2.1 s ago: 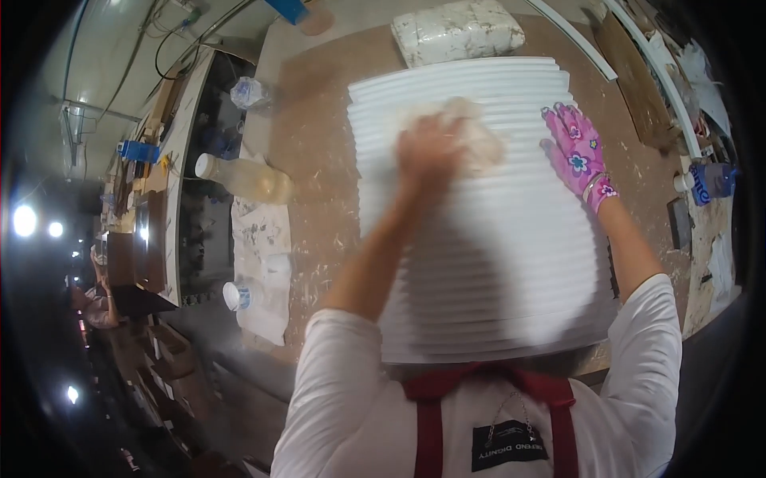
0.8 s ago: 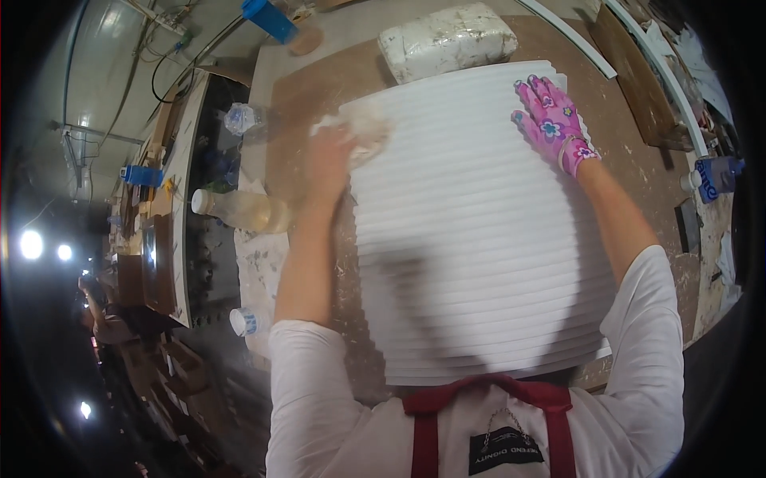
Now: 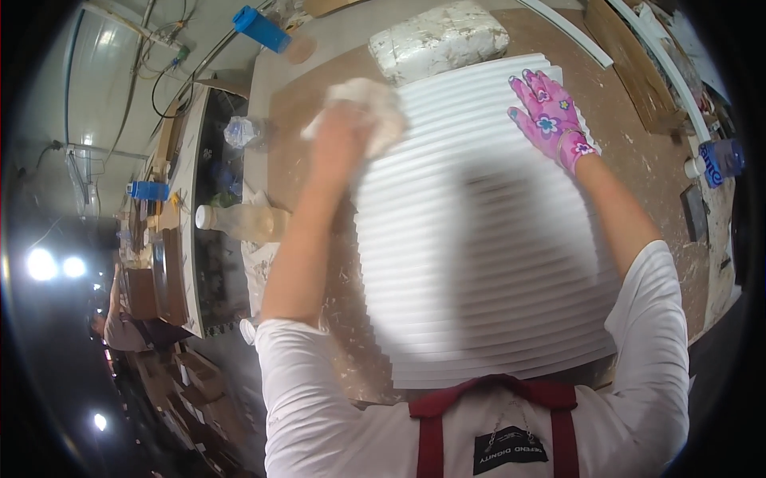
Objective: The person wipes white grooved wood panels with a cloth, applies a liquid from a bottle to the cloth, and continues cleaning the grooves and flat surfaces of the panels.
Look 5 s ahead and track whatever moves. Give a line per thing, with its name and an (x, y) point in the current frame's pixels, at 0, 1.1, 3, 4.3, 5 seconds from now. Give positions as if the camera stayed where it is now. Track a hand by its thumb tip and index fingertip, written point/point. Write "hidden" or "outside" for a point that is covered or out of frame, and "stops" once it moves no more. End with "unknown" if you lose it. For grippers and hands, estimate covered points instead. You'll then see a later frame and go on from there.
cream wiping cloth: (361, 114) (358, 117) (497, 66) (614, 101) (620, 102)
left hand: (364, 137)/(362, 124) (363, 133)/(356, 125) (387, 105)/(377, 86) (368, 112)/(358, 102) (335, 141)/(340, 149)
right hand: (516, 112)/(517, 81) (519, 112)/(520, 81) (514, 73)/(498, 55) (611, 109)/(607, 92) (556, 86)/(556, 84)

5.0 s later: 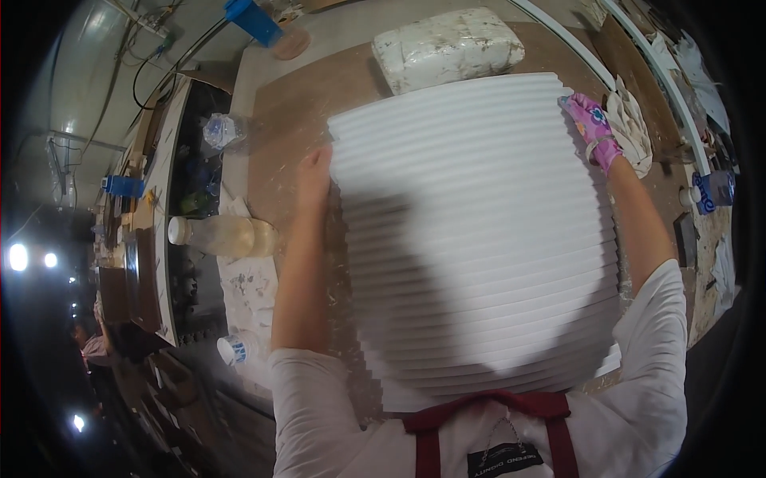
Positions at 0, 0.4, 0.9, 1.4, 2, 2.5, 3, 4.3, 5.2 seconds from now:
small white and gray sanding block: hidden (270, 316) (270, 316) (270, 316) (288, 300) (314, 278) (505, 143) (349, 138) (361, 127)
left hand: (326, 146)/(331, 156) (328, 149)/(331, 153) (324, 147)/(326, 152) (324, 298)/(322, 292) (284, 325)/(272, 306) (305, 313)/(294, 274) (330, 181)/(322, 165) (347, 152)/(347, 150) (338, 155)/(339, 152)
right hand: (563, 107)/(564, 105) (562, 104)/(566, 113) (562, 107)/(561, 108) (559, 101)/(557, 101) (560, 144)/(545, 130) (408, 327)/(394, 287) (508, 161)/(507, 119) (359, 137)/(355, 124) (380, 130)/(379, 126)

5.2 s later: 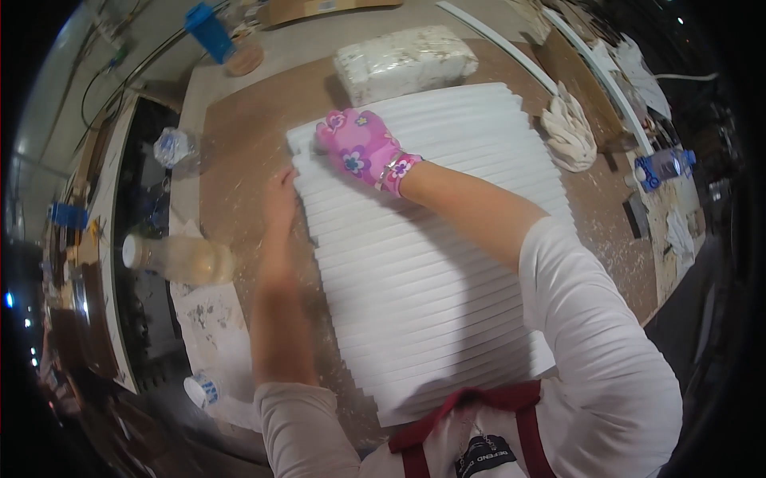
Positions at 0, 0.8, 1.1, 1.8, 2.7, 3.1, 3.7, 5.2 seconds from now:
small white and gray sanding block: (322, 139) (518, 103) (467, 102) hidden (479, 107) (353, 142) (496, 109) (417, 109)
left hand: (294, 171)/(294, 169) (289, 173)/(290, 170) (279, 179)/(280, 176) (281, 176)/(281, 171) (294, 186)/(295, 176) (301, 191)/(301, 178) (298, 190)/(296, 180) (295, 195)/(295, 185)
right hand: (342, 141)/(340, 137) (510, 106)/(510, 109) (473, 120)/(472, 108) (479, 110)/(474, 101) (494, 120)/(489, 89) (371, 148)/(367, 140) (505, 118)/(500, 100) (436, 102)/(433, 99)

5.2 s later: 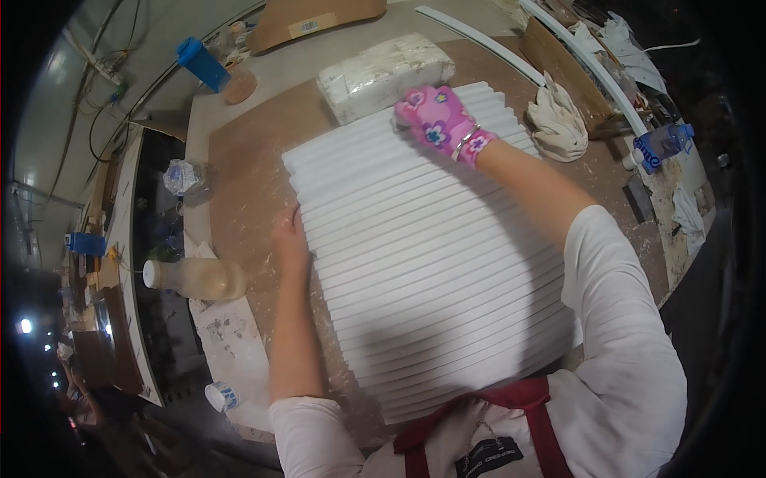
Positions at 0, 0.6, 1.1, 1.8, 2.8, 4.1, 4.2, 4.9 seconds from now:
cream wiping cloth: (557, 119) (557, 119) (557, 119) (557, 119) (360, 139) (412, 111) (411, 107) (297, 170)
small white and gray sanding block: (401, 121) (497, 155) (417, 356) (231, 342) (241, 340) stops
left hand: (298, 212)/(298, 202) (293, 213)/(297, 206) (389, 357)/(390, 339) (237, 351)/(219, 345) (289, 195)/(287, 182) (374, 108)/(360, 90) (365, 97)/(350, 80) (310, 187)/(300, 168)
right hand: (421, 110)/(419, 107) (508, 149)/(499, 138) (433, 346)/(418, 310) (560, 170)/(561, 140) (324, 187)/(323, 163) (492, 119)/(482, 93) (507, 112)/(501, 89) (485, 120)/(490, 95)

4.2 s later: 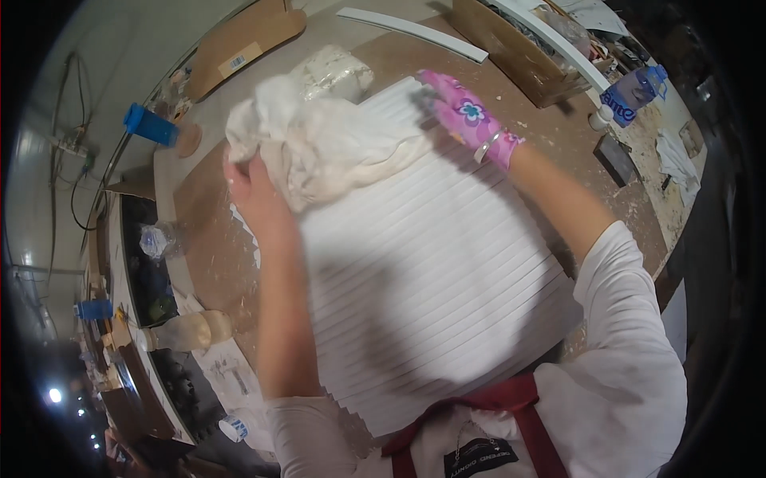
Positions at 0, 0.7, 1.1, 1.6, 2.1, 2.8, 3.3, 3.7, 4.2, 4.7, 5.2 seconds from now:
cream wiping cloth: (314, 141) (240, 224) (246, 222) (319, 164) (291, 175) (528, 100) (528, 100) (528, 100) (515, 91) (350, 167) (466, 111)
left hand: (262, 150)/(250, 133) (256, 236)/(244, 220) (254, 229)/(244, 222) (379, 151)/(371, 133) (302, 181)/(272, 145) (230, 214)/(242, 214) (262, 211)/(254, 207) (274, 219)/(260, 212) (269, 213)/(265, 204) (265, 217)/(264, 207) (261, 215)/(261, 205)
right hand: (428, 107)/(417, 82) (415, 118)/(416, 88) (414, 118)/(414, 88) (416, 120)/(413, 89) (362, 137)/(356, 99) (450, 90)/(443, 59) (408, 99)/(402, 87) (431, 123)/(426, 93) (517, 88)/(518, 85) (388, 170)/(369, 156) (476, 157)/(472, 139)

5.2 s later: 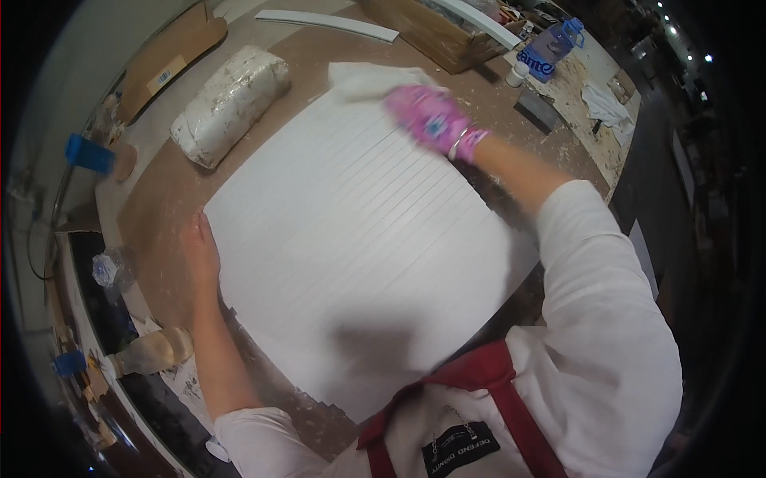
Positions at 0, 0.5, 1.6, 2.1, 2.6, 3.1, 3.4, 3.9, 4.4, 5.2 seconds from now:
cream wiping cloth: (383, 84) (492, 109) (492, 109) (492, 109) (492, 109) (492, 109) (492, 109) (474, 96) (447, 105) (445, 119)
set of white grooved wood panels: (359, 245) (359, 249) (344, 265) (347, 271) (345, 278) (373, 254) (358, 243) (369, 235) stops
left hand: (202, 215)/(201, 206) (194, 287)/(197, 268) (443, 376)/(438, 365) (364, 378)/(365, 379) (237, 306)/(230, 315) (269, 157)/(253, 147) (270, 141)/(258, 132) (429, 369)/(408, 317) (324, 196)/(300, 168) unknown
right hand: (398, 126)/(393, 110) (442, 177)/(434, 145) (268, 145)/(273, 124) (339, 132)/(356, 116) (462, 249)/(479, 233) (452, 362)/(451, 348) (428, 366)/(421, 365) (471, 110)/(471, 90) (421, 127)/(405, 111) (429, 132)/(426, 132)

